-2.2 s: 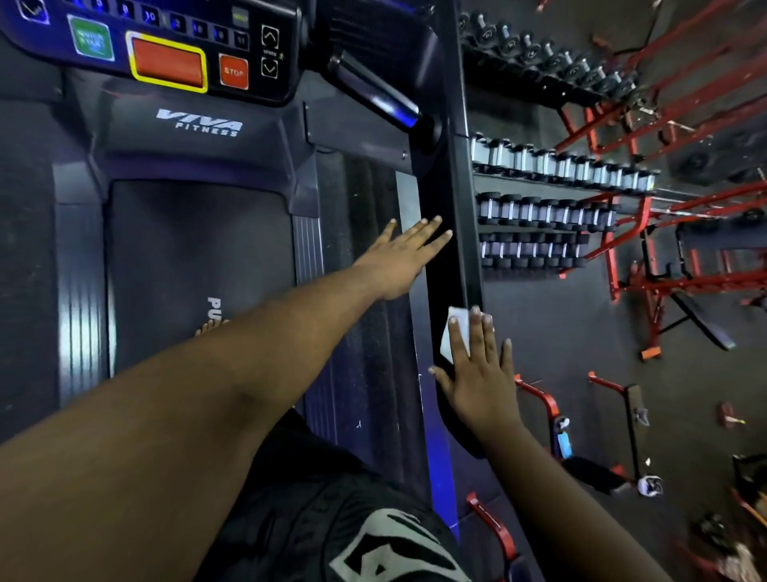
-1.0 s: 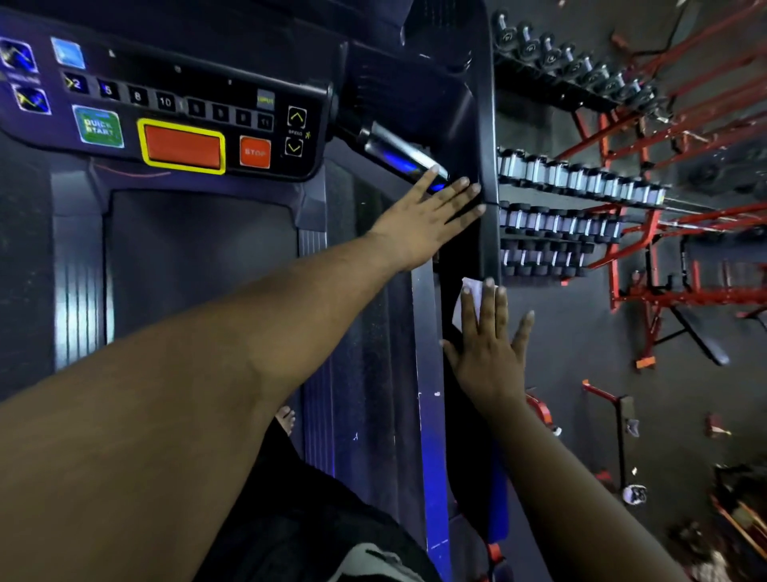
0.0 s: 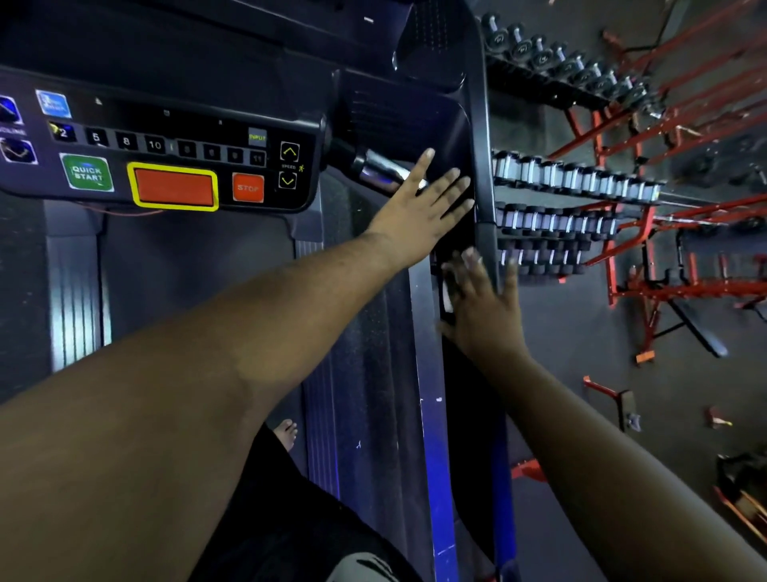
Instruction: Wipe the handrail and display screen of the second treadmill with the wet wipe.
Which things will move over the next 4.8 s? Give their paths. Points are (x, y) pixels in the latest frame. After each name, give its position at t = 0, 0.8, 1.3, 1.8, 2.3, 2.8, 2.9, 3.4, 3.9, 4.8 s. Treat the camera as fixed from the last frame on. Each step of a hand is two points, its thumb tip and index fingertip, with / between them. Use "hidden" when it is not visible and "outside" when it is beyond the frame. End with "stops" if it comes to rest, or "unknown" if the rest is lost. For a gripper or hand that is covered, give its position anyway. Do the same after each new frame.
white wet wipe: (453, 288) (474, 304) (484, 467) (492, 524) outside outside (518, 561) (493, 513) (487, 421) (485, 251)
left hand: (428, 224)/(473, 198) (420, 261)/(470, 232) (438, 426)/(476, 395) (484, 535)/(480, 519) outside (506, 580)/(511, 573) (507, 564)/(507, 540) (472, 508)/(467, 466) (448, 424)/(464, 381) (486, 264)/(472, 280)
right hand: (433, 319)/(450, 263) (439, 344)/(477, 286) (449, 503)/(487, 451) (465, 558)/(498, 517) outside outside (520, 549)/(530, 542) (485, 538)/(505, 487) (464, 449)/(496, 399) (483, 274)/(489, 240)

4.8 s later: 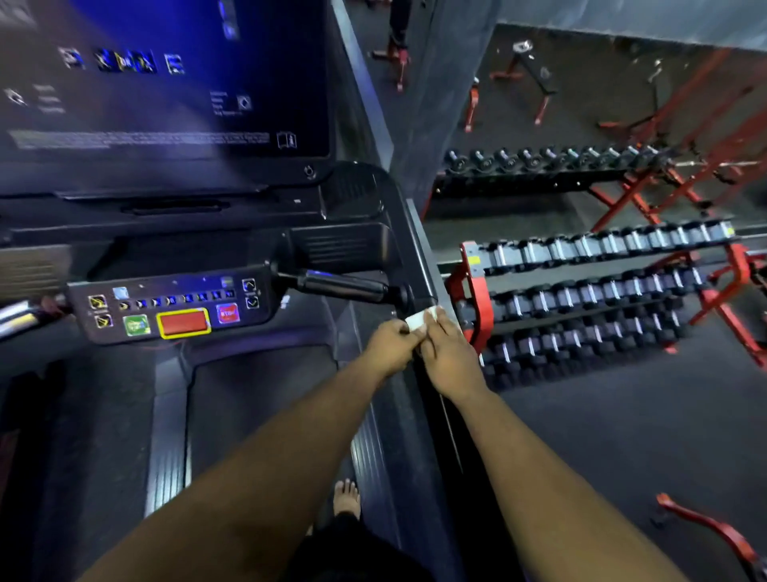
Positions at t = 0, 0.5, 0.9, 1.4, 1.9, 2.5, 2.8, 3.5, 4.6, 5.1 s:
white wet wipe: (421, 319) (374, 299) (254, 248) (139, 267) (171, 256) (128, 219) (15, 89) outside outside outside
left hand: (425, 329)/(416, 345) (366, 296)/(371, 294) (229, 243)/(228, 248) (112, 252)/(115, 234) (138, 249)/(141, 248) (115, 201)/(110, 195) outside outside outside outside
right hand: (424, 338)/(426, 310) (382, 291)/(392, 277) (264, 239)/(270, 236) (125, 277)/(146, 254) (149, 282)/(185, 243) (124, 207)/(140, 208) (1, 72)/(12, 54) outside outside outside

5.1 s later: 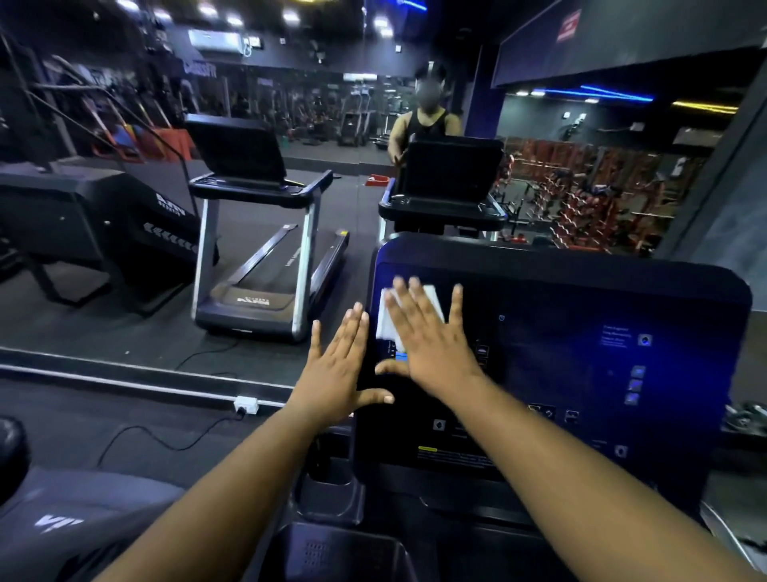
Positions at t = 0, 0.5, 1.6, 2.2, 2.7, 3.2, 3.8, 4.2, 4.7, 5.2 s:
white wet wipe: (405, 313) (399, 411) (462, 351) (532, 289) (593, 275) (662, 288) (701, 296) (635, 335) (673, 400) (630, 399)
left hand: (394, 394)/(362, 316) (376, 447)/(360, 351) (407, 403)/(393, 344) (435, 362)/(423, 308) (483, 350)/(472, 292) (536, 345)/(536, 289) (537, 346)/(539, 291) (538, 346)/(540, 289) (565, 390)/(575, 333) (554, 390)/(554, 330)
right hand: (375, 366)/(395, 290) (380, 453)/(387, 387) (428, 397)/(462, 323) (482, 323)/(535, 261) (538, 304)/(600, 248) (600, 315)/(668, 263) (635, 315)/(686, 298) (592, 375)/(642, 308) (619, 428)/(672, 374) (597, 441)/(629, 370)

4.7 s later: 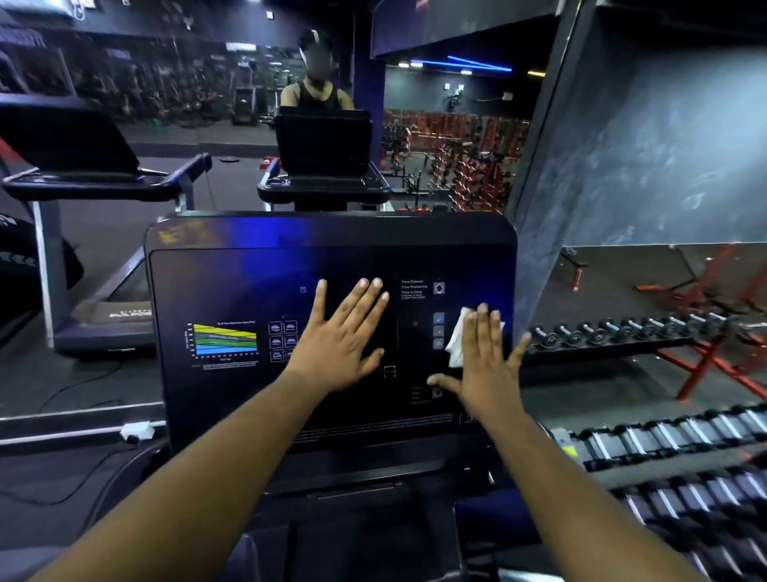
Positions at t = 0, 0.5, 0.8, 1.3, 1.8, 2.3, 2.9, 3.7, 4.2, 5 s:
white wet wipe: (470, 337) (438, 344) (386, 302) (325, 332) (312, 395) (391, 399) (379, 405) (479, 332) (474, 321) (405, 383)
left hand: (379, 348)/(378, 292) (367, 350)/(358, 292) (325, 355)/(311, 296) (273, 389)/(252, 319) (238, 453)/(236, 377) (268, 456)/(268, 387) (334, 431)/(327, 367) (391, 413)/(391, 351) (390, 412)/(390, 350) (378, 412)/(367, 350)
right hand: (428, 372)/(472, 314) (412, 389)/(437, 318) (337, 348)/(389, 278) (277, 379)/(331, 306) (262, 448)/(318, 371) (341, 422)/(408, 381) (379, 428)/(375, 391) (443, 357)/(493, 321) (429, 355)/(484, 308) (385, 447)/(408, 367)

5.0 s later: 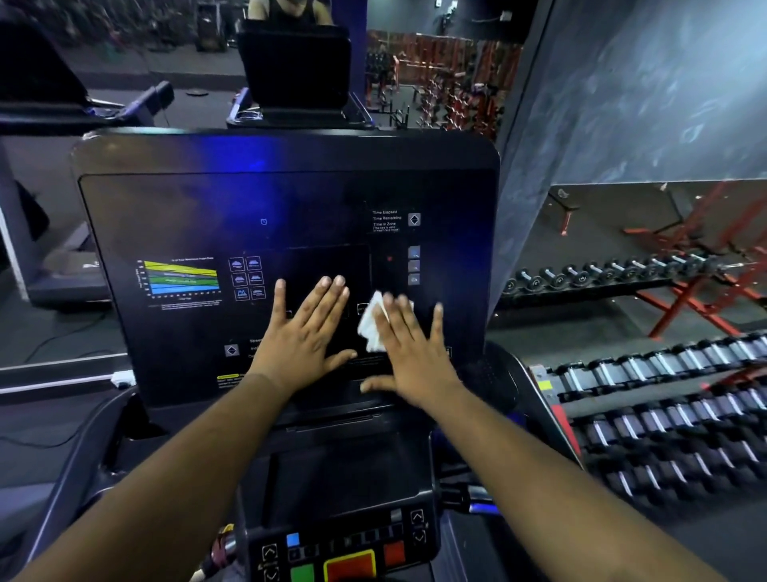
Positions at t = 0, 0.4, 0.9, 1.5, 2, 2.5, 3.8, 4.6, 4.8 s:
white wet wipe: (381, 320) (419, 368) (349, 400) (221, 417) (262, 401) (368, 374) (467, 304) (419, 408) (421, 418)
left hand: (353, 349)/(340, 288) (363, 364)/(358, 311) (314, 391)/(311, 343) (190, 420)/(176, 371) (212, 416)/(212, 370) (276, 406)/(280, 357) (407, 343)/(412, 291) (385, 408)/(381, 361) (390, 428)/(379, 381)
right hand: (361, 382)/(384, 305) (382, 418)/(428, 355) (339, 466)/(350, 392) (219, 486)/(212, 406) (233, 477)/(267, 390) (318, 424)/(380, 361) (431, 347)/(474, 293) (407, 457)/(417, 391) (426, 437)/(423, 403)

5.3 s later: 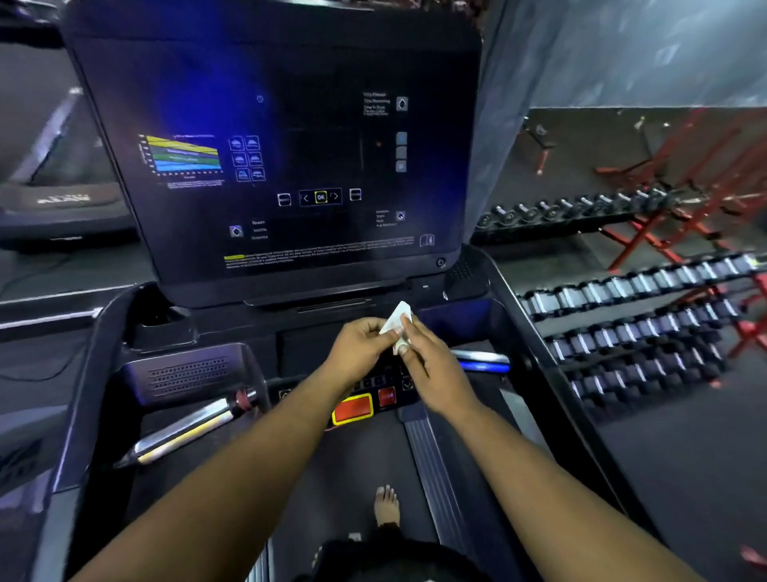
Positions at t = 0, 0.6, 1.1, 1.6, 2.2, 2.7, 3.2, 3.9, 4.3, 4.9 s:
white wet wipe: (397, 324) (583, 492) outside hidden hidden hidden hidden hidden hidden hidden
left hand: (398, 330)/(399, 335) (576, 477)/(579, 484) outside outside unknown
right hand: (402, 346)/(403, 316) (603, 509)/(603, 505) outside unknown

